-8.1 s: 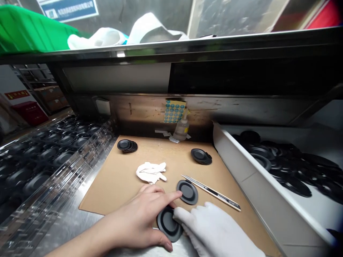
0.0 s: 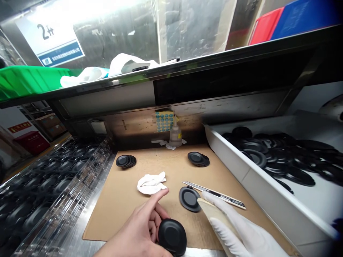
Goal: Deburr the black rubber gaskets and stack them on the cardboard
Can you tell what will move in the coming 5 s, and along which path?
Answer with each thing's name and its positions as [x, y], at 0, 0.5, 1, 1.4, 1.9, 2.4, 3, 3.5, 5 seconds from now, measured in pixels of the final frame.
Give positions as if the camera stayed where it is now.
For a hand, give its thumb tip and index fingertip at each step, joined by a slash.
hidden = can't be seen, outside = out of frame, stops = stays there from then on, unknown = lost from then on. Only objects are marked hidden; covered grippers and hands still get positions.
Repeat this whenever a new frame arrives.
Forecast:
black oval rubber gasket: [172, 237] [173, 233] [169, 235] [163, 240] [170, 230] [167, 230] [154, 204] [124, 157] [124, 158]
black oval rubber gasket: [190, 198] [190, 198] [190, 198] [190, 198] [190, 198] [190, 198] [190, 198] [190, 198] [178, 228]
beige round deburring pad: [215, 216] [206, 217] [193, 215] [182, 214] [169, 212] [167, 241] [207, 200] [212, 199] [183, 235]
left hand: outside/[165, 191] outside/[173, 195] outside/[170, 192] outside/[169, 191] outside/[162, 185] [171, 253]/[170, 191] [155, 215]/[153, 177] [129, 155]/[123, 150] outside/[180, 197]
right hand: [214, 215]/[198, 196] [201, 218]/[193, 204] unknown

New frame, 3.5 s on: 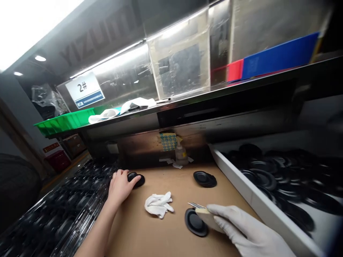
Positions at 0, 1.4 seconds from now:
black oval rubber gasket: [196, 222] [182, 251]
beige round deburring pad: [209, 219] outside
left hand: [136, 174]/[131, 169] outside/[182, 217]
right hand: [213, 211]/[208, 206] [195, 251]/[182, 246]

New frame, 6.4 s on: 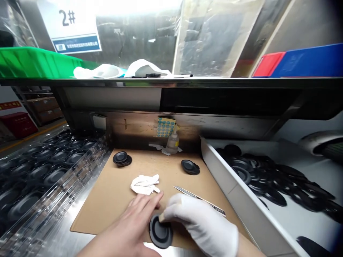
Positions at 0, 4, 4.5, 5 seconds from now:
black oval rubber gasket: [161, 231] hidden [161, 253] [155, 239]
beige round deburring pad: [163, 217] [163, 252] [160, 234] [153, 252]
right hand: [170, 212]/[163, 223] [159, 226]/[158, 240] [156, 221]/[155, 238] [160, 256]/outside

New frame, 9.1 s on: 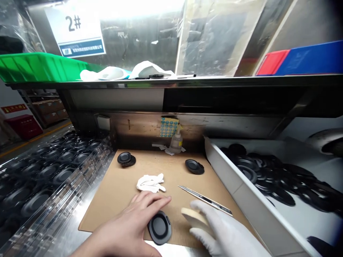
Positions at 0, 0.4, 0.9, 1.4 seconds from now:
black oval rubber gasket: [160, 227] [160, 227] [160, 226] [152, 215]
beige round deburring pad: [197, 221] [191, 225] [182, 209] [182, 215]
left hand: outside/[171, 202] [160, 249]/[166, 194] [159, 250]/[167, 195] [150, 227]/[161, 186]
right hand: [194, 224]/[184, 211] [194, 227]/[191, 230] [187, 207]/[180, 210] [170, 190]/[166, 188]

